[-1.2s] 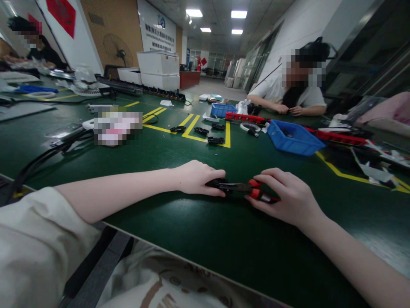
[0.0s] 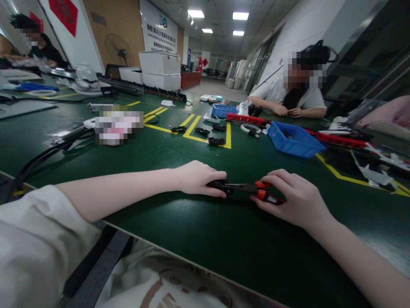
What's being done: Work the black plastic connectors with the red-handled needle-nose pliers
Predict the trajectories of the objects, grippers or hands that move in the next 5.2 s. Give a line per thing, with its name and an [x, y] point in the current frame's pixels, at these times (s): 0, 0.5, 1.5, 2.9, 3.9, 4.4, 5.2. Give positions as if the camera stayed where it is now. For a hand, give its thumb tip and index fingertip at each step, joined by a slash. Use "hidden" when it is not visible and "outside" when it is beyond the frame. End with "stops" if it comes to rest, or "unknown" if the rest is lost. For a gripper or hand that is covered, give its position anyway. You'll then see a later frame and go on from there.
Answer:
red-handled needle-nose pliers: [259, 189] [262, 187] [260, 188] [261, 179] hidden hidden [262, 172]
left hand: [225, 197]/[218, 184] [223, 198]/[232, 184] [213, 198]/[227, 173] [218, 203]/[228, 179] [218, 199]/[228, 177] stops
right hand: [255, 194]/[262, 184] [256, 191]/[262, 178] [256, 192]/[258, 179] [256, 186]/[259, 171] unknown

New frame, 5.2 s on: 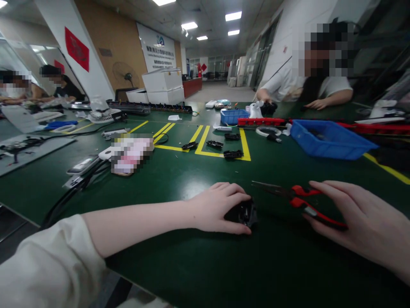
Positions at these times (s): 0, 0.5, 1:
red-handled needle-nose pliers: [297, 196] [280, 209] [282, 214]
left hand: [251, 238]/[251, 199] [248, 230]/[247, 197] [247, 229]/[248, 195]
right hand: [307, 211]/[305, 181] [291, 222]/[287, 197] [294, 226]/[284, 203]

